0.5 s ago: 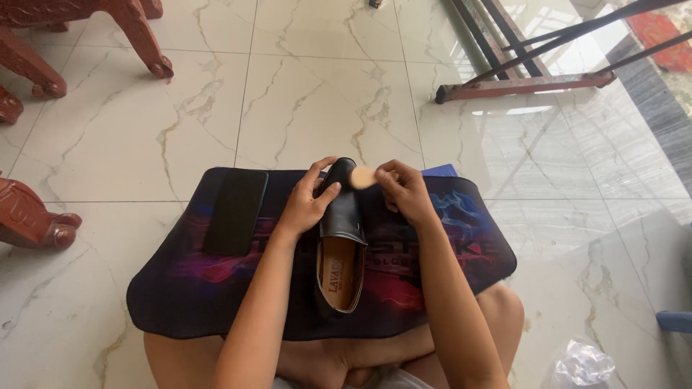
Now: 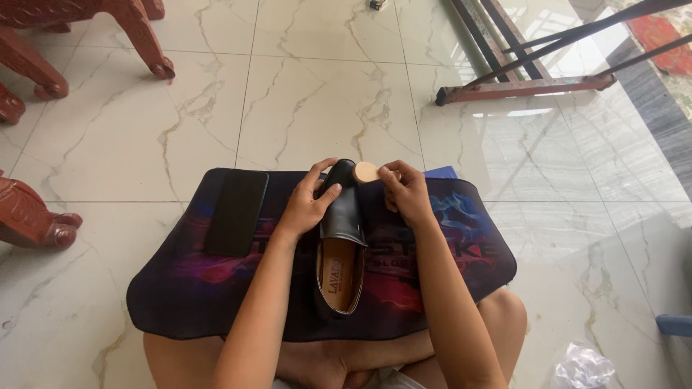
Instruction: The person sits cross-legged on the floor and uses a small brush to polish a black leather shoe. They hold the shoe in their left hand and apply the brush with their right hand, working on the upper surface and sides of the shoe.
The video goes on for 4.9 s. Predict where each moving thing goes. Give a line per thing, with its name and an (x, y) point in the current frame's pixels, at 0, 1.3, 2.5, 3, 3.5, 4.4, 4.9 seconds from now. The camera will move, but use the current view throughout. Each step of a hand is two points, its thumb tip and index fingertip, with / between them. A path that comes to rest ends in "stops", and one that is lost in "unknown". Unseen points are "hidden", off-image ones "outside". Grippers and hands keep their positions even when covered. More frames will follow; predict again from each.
right hand: (383, 168)/(378, 174) (374, 174)/(371, 179) (382, 165)/(377, 174) (375, 176)/(372, 181) stops

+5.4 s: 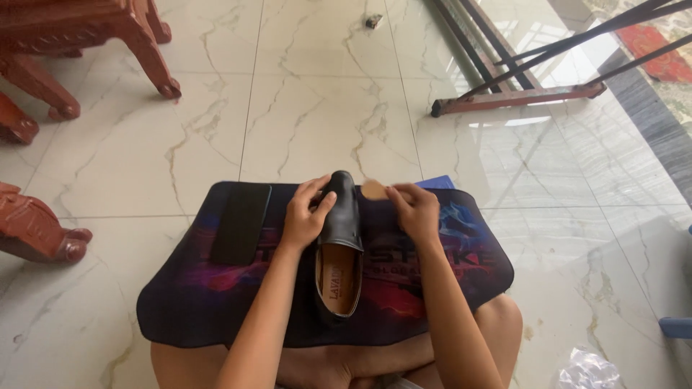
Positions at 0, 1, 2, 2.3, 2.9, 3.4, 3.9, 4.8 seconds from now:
small wooden shoe brush: (383, 192) (429, 262) (416, 275) stops
left hand: (335, 194)/(331, 177) (324, 333)/(313, 281) (185, 274)/(164, 297) (182, 274)/(169, 298) (167, 274)/(165, 296) (175, 275)/(181, 292) (173, 287)/(167, 295) (163, 284)/(168, 298)
right hand: (386, 192)/(390, 188) (400, 271)/(420, 248) (487, 247)/(492, 256) (496, 250)/(495, 257) (502, 265)/(498, 272) (485, 277)/(482, 284) (485, 240)/(494, 246) (489, 224)/(485, 229)

